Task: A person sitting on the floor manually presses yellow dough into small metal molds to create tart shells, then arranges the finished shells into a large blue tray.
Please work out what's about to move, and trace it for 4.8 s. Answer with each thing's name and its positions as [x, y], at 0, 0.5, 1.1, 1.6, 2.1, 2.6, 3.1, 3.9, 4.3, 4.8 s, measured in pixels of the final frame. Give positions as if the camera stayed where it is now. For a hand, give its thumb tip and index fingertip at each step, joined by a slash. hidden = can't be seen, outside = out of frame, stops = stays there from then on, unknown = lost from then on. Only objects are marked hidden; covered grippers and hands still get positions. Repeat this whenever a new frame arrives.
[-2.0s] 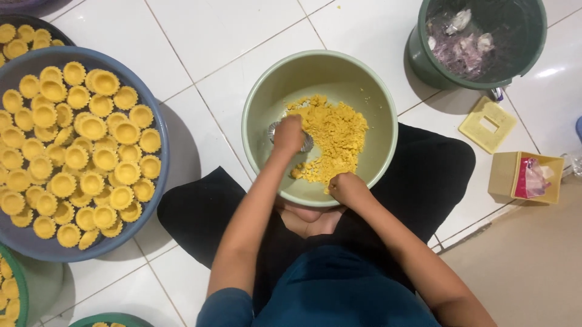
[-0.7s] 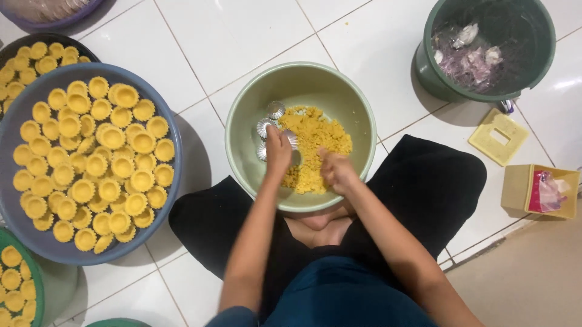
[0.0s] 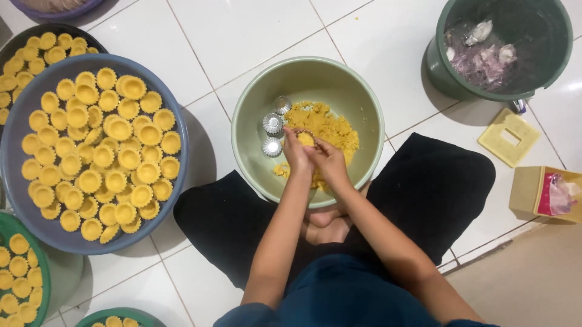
small fluted metal tart mold: [305, 139] [309, 145] [311, 149] [312, 148] [310, 149] [312, 153] stops
left hand: [285, 127]/[295, 126] [308, 142]/[301, 144] [311, 150]/[305, 147] [311, 148]/[301, 149] [308, 150]/[300, 149] [312, 152]/[303, 153] [306, 153]/[301, 153] [307, 152]/[300, 153] [308, 158]/[302, 155] [306, 152]/[300, 152]
right hand: [305, 152]/[313, 140] [313, 150]/[318, 141] [316, 151]/[316, 145] [315, 151]/[313, 145] [313, 153]/[314, 147] [317, 154]/[314, 148] [314, 155]/[316, 135] stops

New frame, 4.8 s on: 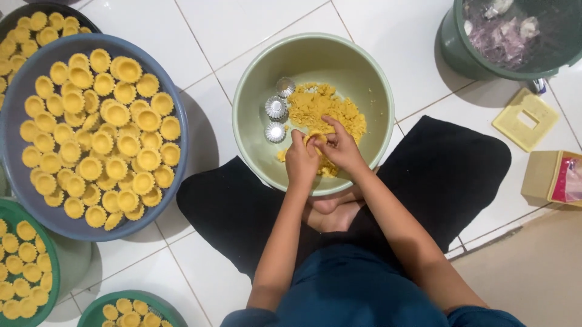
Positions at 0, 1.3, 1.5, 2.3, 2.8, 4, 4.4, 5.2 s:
small fluted metal tart mold: [315, 141] hidden hidden hidden [303, 144] hidden [303, 140] [309, 155]
left hand: [311, 139]/[305, 139] [309, 144]/[312, 141] [314, 145]/[313, 143] [299, 131]/[308, 129] [308, 148]/[305, 131] [310, 168]/[314, 137] [312, 136]/[309, 131] [298, 134]/[309, 136]
right hand: [318, 141]/[322, 117] [297, 180]/[286, 155] [298, 178]/[294, 153] [304, 173]/[307, 166] [294, 143]/[300, 134] [301, 168]/[298, 156] [335, 118]/[333, 102] [303, 122]/[288, 126]

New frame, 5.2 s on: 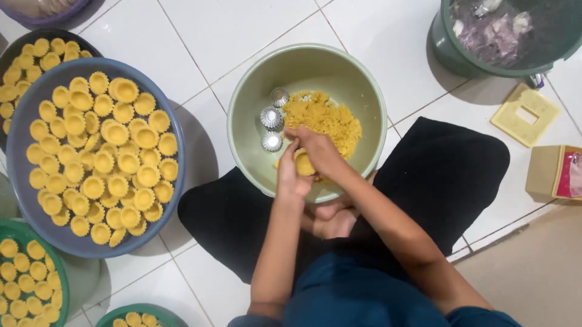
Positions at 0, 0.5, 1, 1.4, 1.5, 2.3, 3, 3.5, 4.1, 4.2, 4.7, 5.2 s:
small fluted metal tart mold: [306, 162] [306, 157] [296, 155] [301, 147] [302, 150] [296, 154] [296, 156] [254, 168] [216, 179] [179, 195] [166, 153] [161, 155]
left hand: [294, 141]/[305, 142] [286, 136]/[299, 141] [256, 134]/[291, 142] [312, 147]/[306, 136] [306, 154]/[303, 137] [296, 151]/[298, 140] [296, 152]/[291, 147] [288, 149]/[297, 145] [225, 180]/[212, 166] [204, 200]/[172, 185] [184, 155]/[157, 147] [297, 126]/[297, 128]
right hand: [297, 130]/[283, 134] [329, 129]/[304, 116] [309, 152]/[307, 136] [310, 145]/[313, 138] [312, 145]/[313, 137] [306, 152]/[303, 144] [306, 154]/[302, 139] [285, 151]/[281, 139] [296, 184]/[302, 171] [298, 186]/[300, 166] [312, 184]/[319, 180] [321, 177]/[324, 176]

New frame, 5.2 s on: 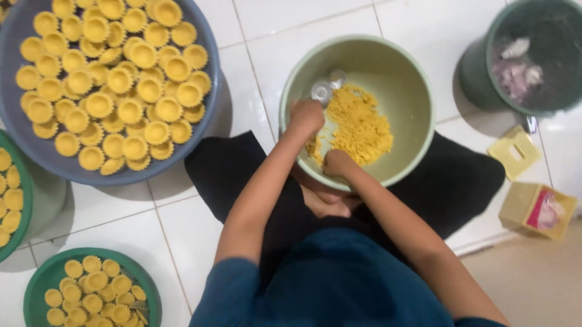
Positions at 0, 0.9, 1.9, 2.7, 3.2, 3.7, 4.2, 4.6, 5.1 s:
small fluted metal tart mold: hidden hidden hidden hidden hidden [314, 122] [319, 136] [323, 133] [330, 129]
left hand: [319, 112]/[317, 114] [306, 112]/[302, 118] [304, 118]/[303, 122] [303, 125]/[303, 129] [304, 123]/[302, 120] [313, 116]/[306, 111] [319, 118]/[317, 118] [325, 117]/[343, 126] [311, 104]/[328, 119]
right hand: [327, 167]/[329, 168] [330, 171]/[336, 173] [343, 173]/[354, 183] [330, 179]/[343, 181] [356, 177]/[351, 176] [355, 165]/[368, 175] [363, 135]/[364, 133] [324, 138]/[322, 127] [333, 139]/[338, 132]

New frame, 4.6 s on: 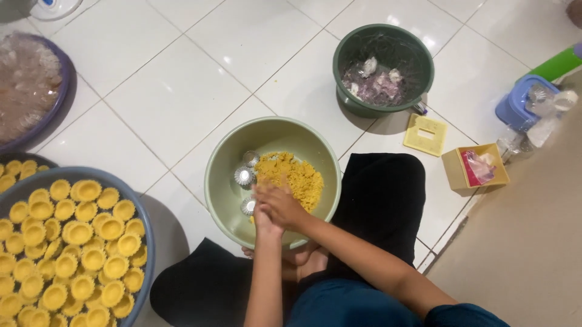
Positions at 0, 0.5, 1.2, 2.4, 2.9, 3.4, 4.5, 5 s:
small fluted metal tart mold: [264, 197] [265, 193] [270, 196] [277, 197] stops
left hand: [255, 186]/[276, 185] [240, 181]/[261, 185] [269, 196]/[265, 191] [279, 197]/[271, 198] stops
right hand: [257, 207]/[253, 198] [269, 201]/[274, 191] [273, 197]/[273, 192] [280, 199]/[277, 196] [282, 202]/[280, 200] [281, 203]/[279, 198] [283, 201]/[279, 198] [281, 199]/[279, 180]

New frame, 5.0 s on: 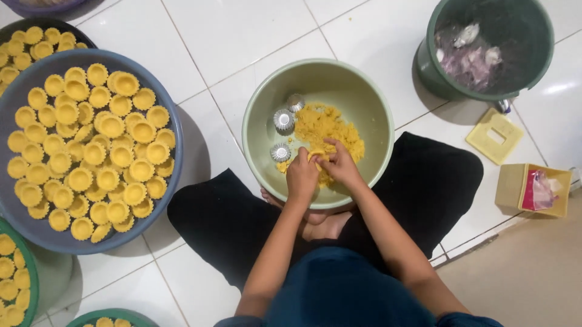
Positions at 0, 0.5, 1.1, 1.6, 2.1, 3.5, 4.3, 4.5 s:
small fluted metal tart mold: [317, 156] [317, 158] [314, 159] [316, 159] [316, 160] [306, 160] hidden hidden
left hand: [316, 157]/[309, 158] [313, 159]/[308, 157] [312, 156]/[307, 158] [313, 161]/[308, 158] [321, 160]/[310, 162] [313, 158]/[309, 157] [312, 164]/[300, 149] [304, 155]/[310, 154]
right hand: [320, 160]/[322, 140] [319, 162]/[322, 143] [322, 162]/[321, 142] [321, 161]/[321, 143] [323, 161]/[319, 143] [316, 165]/[325, 136] [299, 175]/[299, 166] [301, 185]/[300, 167]

